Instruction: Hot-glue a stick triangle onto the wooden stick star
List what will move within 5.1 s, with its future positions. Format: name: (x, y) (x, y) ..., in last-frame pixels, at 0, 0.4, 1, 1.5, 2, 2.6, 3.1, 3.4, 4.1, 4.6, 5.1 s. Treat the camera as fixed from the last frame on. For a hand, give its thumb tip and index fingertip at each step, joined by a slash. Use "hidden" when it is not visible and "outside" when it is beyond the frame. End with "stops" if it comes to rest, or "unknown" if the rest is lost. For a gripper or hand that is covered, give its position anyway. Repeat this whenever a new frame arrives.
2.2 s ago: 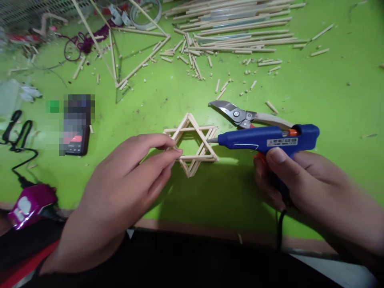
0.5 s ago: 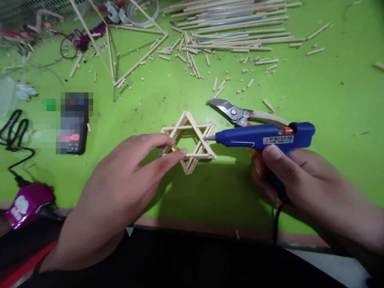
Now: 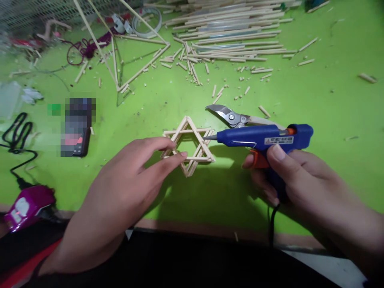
blue hot glue gun: (270, 141) (273, 138) (302, 128) (339, 101) (325, 95) (325, 95) (325, 95) (325, 95) (325, 95) (325, 95) (327, 115)
wooden stick star: (189, 146) (187, 147) (186, 147) (185, 153) (179, 155) (181, 152) (181, 153) (181, 153) (181, 153) (186, 153) (187, 153)
left hand: (176, 156)/(177, 148) (174, 158)/(178, 150) (177, 167)/(173, 128) (173, 171)/(169, 139) (170, 174)/(168, 147) (167, 169)/(170, 154) (167, 169)/(172, 157) (167, 170)/(172, 157) (167, 171)/(171, 157) (173, 177)/(166, 147) (169, 170)/(166, 150)
right hand: (265, 144)/(244, 169) (267, 142)/(246, 164) (267, 154)/(275, 174) (321, 118)/(353, 147) (203, 163)/(192, 152) (205, 162)/(190, 153) (205, 162)/(193, 152) (206, 161)/(192, 152) (205, 161)/(195, 152) (265, 132)/(262, 125) (321, 125)/(350, 153)

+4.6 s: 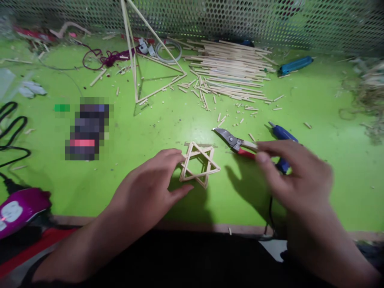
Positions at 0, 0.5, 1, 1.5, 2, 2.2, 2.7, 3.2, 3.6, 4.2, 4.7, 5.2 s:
blue hot glue gun: (286, 138) (289, 146) (312, 151) outside (262, 193) (253, 199) (240, 188) (237, 188) stops
wooden stick star: (200, 164) (198, 163) (196, 156) (198, 165) (199, 157) (199, 155) stops
left hand: (187, 182)/(185, 158) (182, 176)/(180, 159) (195, 175)/(176, 162) (189, 188)/(187, 173) (190, 179)/(195, 169) (192, 178)/(197, 167) (194, 176)/(197, 169) (194, 175)/(199, 168) stops
right hand: (258, 156)/(255, 151) (285, 152)/(300, 171) (298, 162)/(308, 175) (339, 167)/(304, 172) (252, 192)/(250, 184) (249, 194)/(246, 186) (245, 187)/(241, 182) (244, 184)/(240, 183) (244, 181)/(241, 183) (248, 181)/(247, 190) stops

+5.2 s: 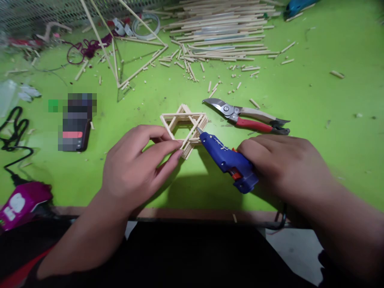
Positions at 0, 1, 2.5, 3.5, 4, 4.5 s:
blue hot glue gun: (230, 161) (232, 161) (265, 118) (264, 111) (281, 113) (249, 124)
left hand: (178, 153)/(185, 145) (180, 155)/(186, 148) (188, 165)/(185, 134) (194, 167)/(193, 128) (180, 156)/(171, 122) (180, 155)/(157, 120)
right hand: (251, 153)/(252, 168) (246, 154)/(249, 165) (256, 156)/(254, 148) (264, 154)/(254, 154) (263, 130)/(247, 142) (246, 132)/(229, 147)

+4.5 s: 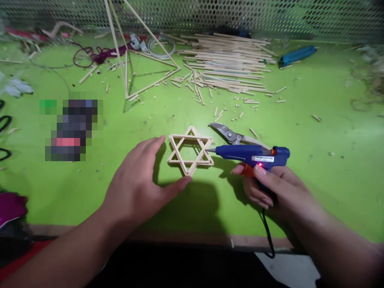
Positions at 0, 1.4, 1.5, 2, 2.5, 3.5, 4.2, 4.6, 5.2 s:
blue hot glue gun: (256, 158) (238, 207) (234, 207) (227, 197) (222, 196) stops
left hand: (186, 175)/(166, 138) (185, 173)/(188, 164) (186, 173)/(191, 165) (188, 173)/(196, 167) (186, 172)/(195, 165) (186, 170)/(197, 165) (186, 171)/(196, 165) stops
right hand: (253, 165)/(235, 174) (239, 202)/(234, 200) (238, 199)/(235, 201) (239, 190)/(237, 195) (238, 187)/(238, 195) (241, 187)/(237, 193) stops

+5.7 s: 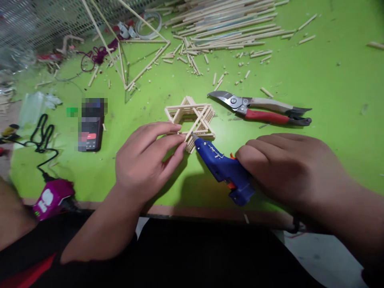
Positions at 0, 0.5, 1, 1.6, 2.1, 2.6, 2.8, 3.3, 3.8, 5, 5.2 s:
blue hot glue gun: (226, 170) (226, 170) (235, 159) (269, 115) (257, 114) (310, 123) (273, 156) (245, 185) (240, 183) (242, 186) (243, 186)
wooden stick star: (190, 122) (189, 123) (188, 122) (189, 125) (187, 133) (183, 133) (184, 133) (189, 133) (191, 132) (193, 132) (194, 131)
left hand: (182, 148)/(188, 140) (182, 149)/(189, 140) (182, 149)/(189, 141) (181, 153)/(171, 133) (188, 167)/(182, 160) (168, 156)/(166, 154) (164, 148)/(167, 141) (175, 145)/(186, 142) (181, 145)/(191, 143) stops
right hand: (248, 156)/(251, 170) (248, 157)/(255, 174) (242, 158)/(238, 155) (247, 128)/(227, 134) (249, 120)/(223, 125) (265, 142)/(258, 131) (257, 161)/(249, 152) (246, 180)/(240, 175) (243, 182)/(240, 173) unknown

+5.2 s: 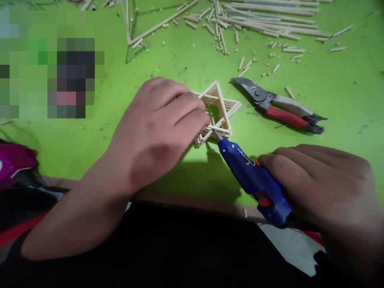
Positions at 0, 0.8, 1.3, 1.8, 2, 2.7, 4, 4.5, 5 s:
blue hot glue gun: (256, 181) (255, 180) (255, 180) (255, 181) (256, 180) (266, 176) (298, 160) stops
left hand: (203, 127)/(206, 128) (201, 129)/(207, 130) (202, 130)/(205, 132) (204, 129)/(207, 131) (204, 130)/(210, 131) (202, 128)/(208, 130) (187, 137)/(174, 120) (185, 134)/(190, 118) (185, 135)/(196, 127)
right hand: (260, 168)/(267, 177) (262, 164)/(273, 181) (265, 164)/(274, 184) (265, 165)/(276, 186) (263, 168)/(275, 185) (264, 171)/(264, 163) (276, 159)/(282, 160) unknown

